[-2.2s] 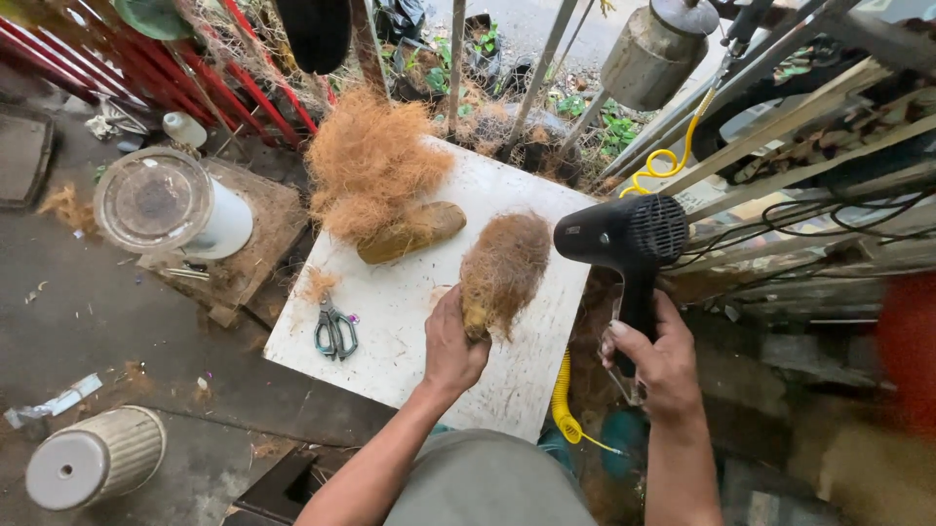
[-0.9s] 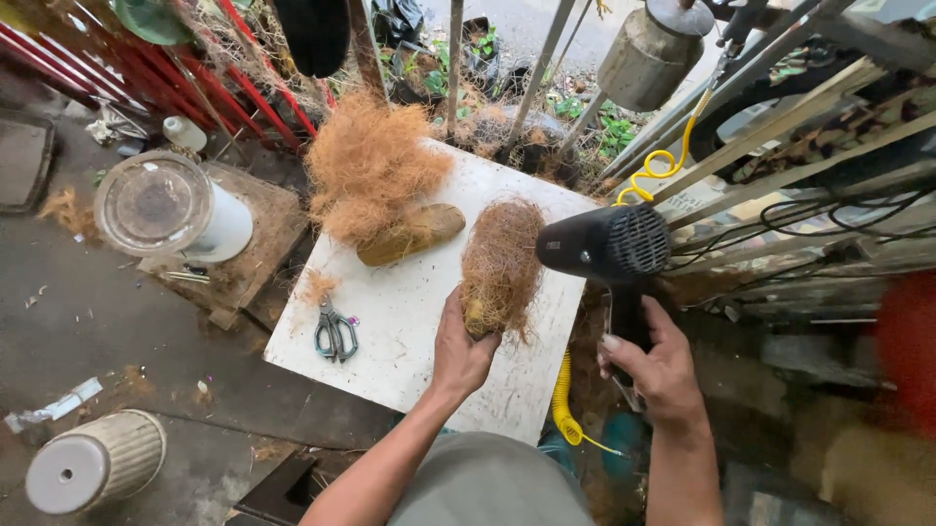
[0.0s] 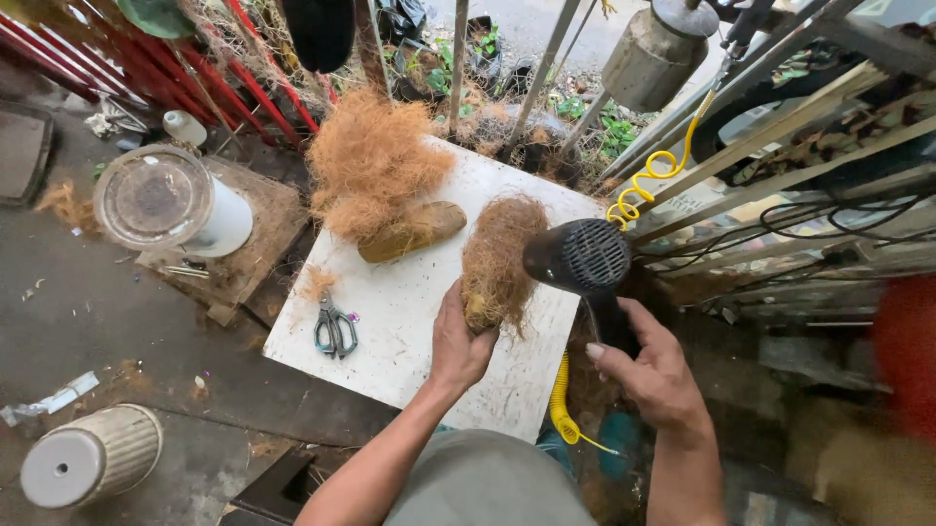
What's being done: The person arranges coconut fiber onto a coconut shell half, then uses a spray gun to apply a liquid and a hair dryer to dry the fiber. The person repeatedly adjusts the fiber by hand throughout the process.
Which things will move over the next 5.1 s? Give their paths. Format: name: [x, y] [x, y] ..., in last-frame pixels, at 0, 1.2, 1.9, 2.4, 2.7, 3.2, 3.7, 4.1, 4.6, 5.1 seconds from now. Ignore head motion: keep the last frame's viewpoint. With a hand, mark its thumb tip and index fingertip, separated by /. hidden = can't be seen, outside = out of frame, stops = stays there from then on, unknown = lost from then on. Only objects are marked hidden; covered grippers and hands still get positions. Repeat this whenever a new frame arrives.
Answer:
black hair dryer: [584, 263] [561, 267] [661, 225] [651, 259] [674, 257] [823, 247] outside [928, 184] [848, 160] [821, 140]
shoe-shaped form covered in coconut fiber: [499, 263] [502, 292] [518, 275] [509, 265] [511, 268] [524, 281] [541, 299] [562, 304] [566, 308] [596, 286]
left hand: [486, 334]/[468, 277] [487, 342]/[482, 282] [484, 340]/[478, 283] [503, 334]/[477, 277] [506, 342]/[481, 280] [522, 342]/[501, 301] [552, 352]/[499, 320] [585, 362]/[525, 318] [585, 367]/[533, 321] [614, 350]/[566, 305]
right hand: [593, 348]/[588, 313] [566, 359]/[562, 322] [624, 317]/[624, 294] [618, 345]/[616, 329] [650, 331]/[633, 307] [775, 286]/[748, 261] [917, 163]/[902, 161] [900, 159]/[874, 162] [824, 155]/[811, 154] [783, 161]/[777, 162]

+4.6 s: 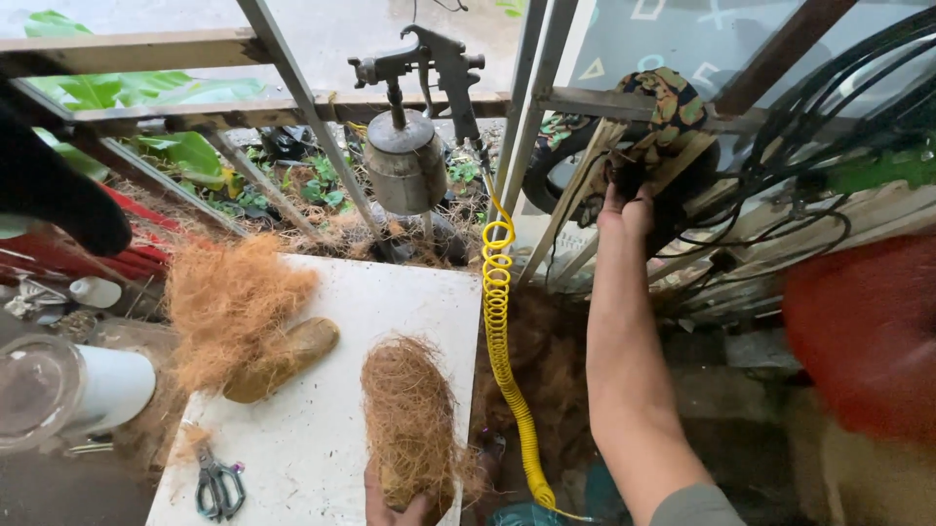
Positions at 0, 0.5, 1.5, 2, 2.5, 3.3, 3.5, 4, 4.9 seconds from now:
black hair dryer: [651, 197] [564, 211] [332, 361] stops
shoe-shaped form covered in coconut fiber: [408, 424] [410, 405] [398, 499] [376, 518] [399, 516] [378, 524] [377, 522] [374, 520] outside
left hand: [430, 490]/[378, 447] [430, 477]/[387, 431] outside/[365, 519] [313, 454]/[346, 410] [332, 427]/[395, 417] [309, 436]/[378, 411] [310, 432]/[374, 409] [329, 425]/[375, 405] [340, 416]/[403, 429]
right hand: [650, 186]/[645, 185] [592, 213]/[592, 213] [458, 449]/[414, 441] [408, 459]/[381, 433] [438, 523]/[434, 450] [406, 439]/[378, 430] [406, 447]/[383, 427] [403, 440]/[375, 423] outside/[332, 460]

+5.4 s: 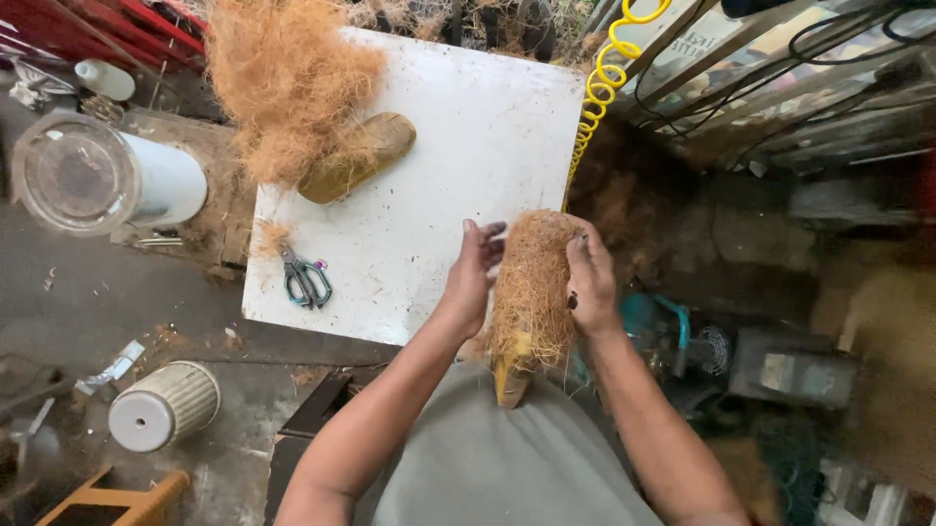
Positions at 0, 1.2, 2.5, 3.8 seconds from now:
left hand: [464, 218]/[506, 224] [530, 258]/[510, 237] [470, 213]/[458, 187] [498, 258]/[503, 256]
right hand: [570, 228]/[557, 206] [562, 256]/[573, 201] [531, 258]/[526, 239] [542, 258]/[546, 230]

